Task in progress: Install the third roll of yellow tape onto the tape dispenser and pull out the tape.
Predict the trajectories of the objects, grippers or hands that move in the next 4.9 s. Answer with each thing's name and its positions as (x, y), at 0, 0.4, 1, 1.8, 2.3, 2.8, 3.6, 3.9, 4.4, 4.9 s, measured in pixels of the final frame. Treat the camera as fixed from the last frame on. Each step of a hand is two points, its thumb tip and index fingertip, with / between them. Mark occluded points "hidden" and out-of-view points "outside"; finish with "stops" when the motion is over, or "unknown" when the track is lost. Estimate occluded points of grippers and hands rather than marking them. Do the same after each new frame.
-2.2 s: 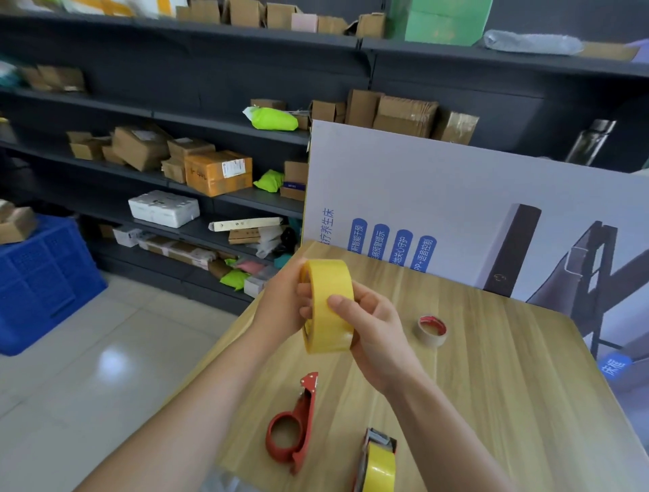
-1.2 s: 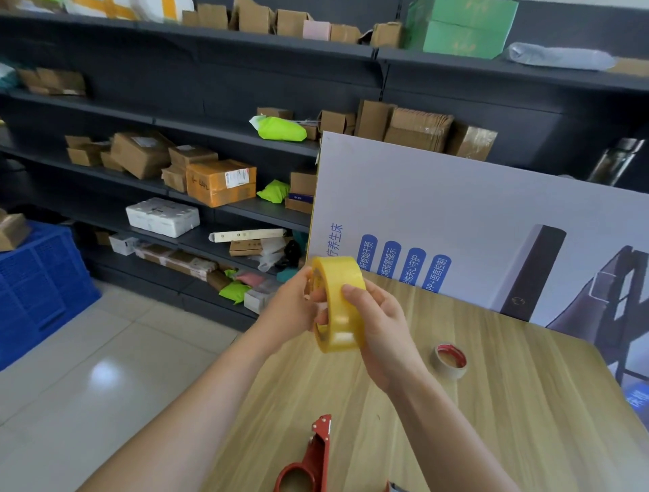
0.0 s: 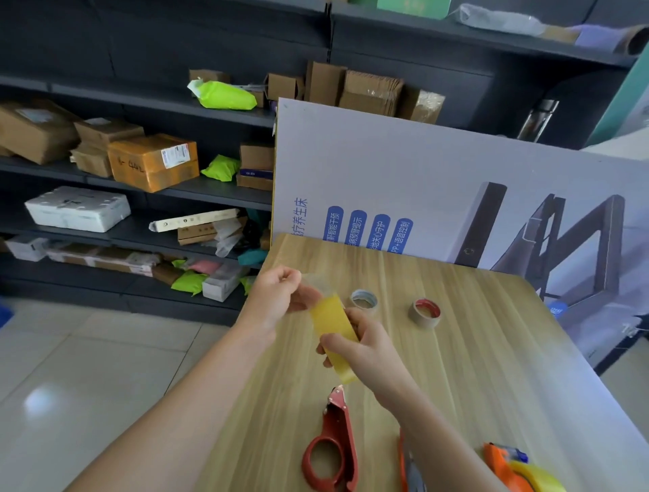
yellow tape roll: (334, 333) (356, 388) (320, 448) (332, 454) (335, 454) (329, 450) (329, 391) (329, 358) (331, 330) (334, 330)
red tape dispenser: (334, 446) (334, 446) (334, 446) (341, 430) (344, 428) (339, 419) (315, 399) (326, 324) (325, 288) (330, 291)
left hand: (296, 275)/(303, 286) (349, 373)/(330, 356) (308, 428)/(315, 412) (324, 433)/(337, 417) (330, 431)/(337, 414) (322, 422)/(323, 415) (315, 347)/(328, 360) (321, 302)/(331, 292) (331, 287)/(330, 284) (330, 248)/(324, 255)
right hand: (323, 339)/(323, 322) (335, 414)/(341, 403) (360, 425)/(359, 421) (373, 434)/(363, 433) (377, 433)/(364, 432) (320, 453)/(331, 457) (334, 383)/(328, 391) (332, 348)/(317, 354) (327, 307)/(319, 326) (331, 319)/(329, 331)

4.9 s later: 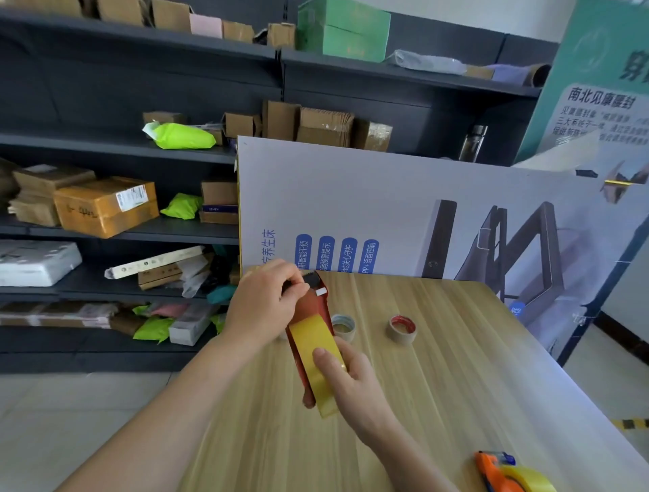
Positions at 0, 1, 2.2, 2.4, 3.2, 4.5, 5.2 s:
yellow tape roll: (317, 363) (310, 375) (312, 392) (316, 406) (326, 401) (359, 332) (364, 326)
red tape dispenser: (309, 325) (304, 334) (301, 349) (299, 362) (304, 362) (337, 308) (346, 304)
left hand: (305, 281)/(300, 289) (295, 256)/(295, 270) (267, 179)/(272, 187) (278, 193)/(279, 197) (241, 186)/(242, 193) (296, 325)/(299, 319) (329, 336)/(338, 349)
right hand: (313, 352)/(312, 365) (300, 379)/(296, 376) (303, 390)/(301, 397) (305, 377)/(298, 402) (322, 389)/(313, 397) (373, 305)/(350, 316) (381, 298)/(358, 311)

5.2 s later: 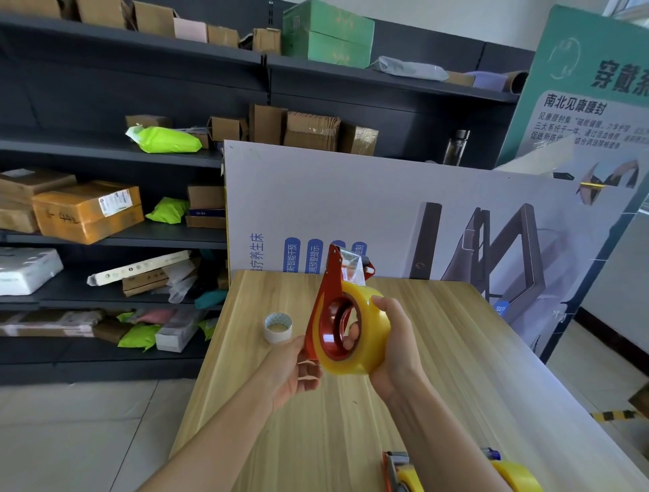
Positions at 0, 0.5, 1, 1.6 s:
yellow tape roll: (351, 329) (355, 355) (328, 436) outside
red tape dispenser: (333, 307) (338, 337) (314, 422) outside
left hand: (317, 339)/(326, 351) (320, 362)/(335, 387) (305, 474)/(318, 489) outside
right hand: (367, 300)/(345, 313) (364, 322)/(345, 337) (331, 400)/(315, 416) (310, 471)/(299, 488)

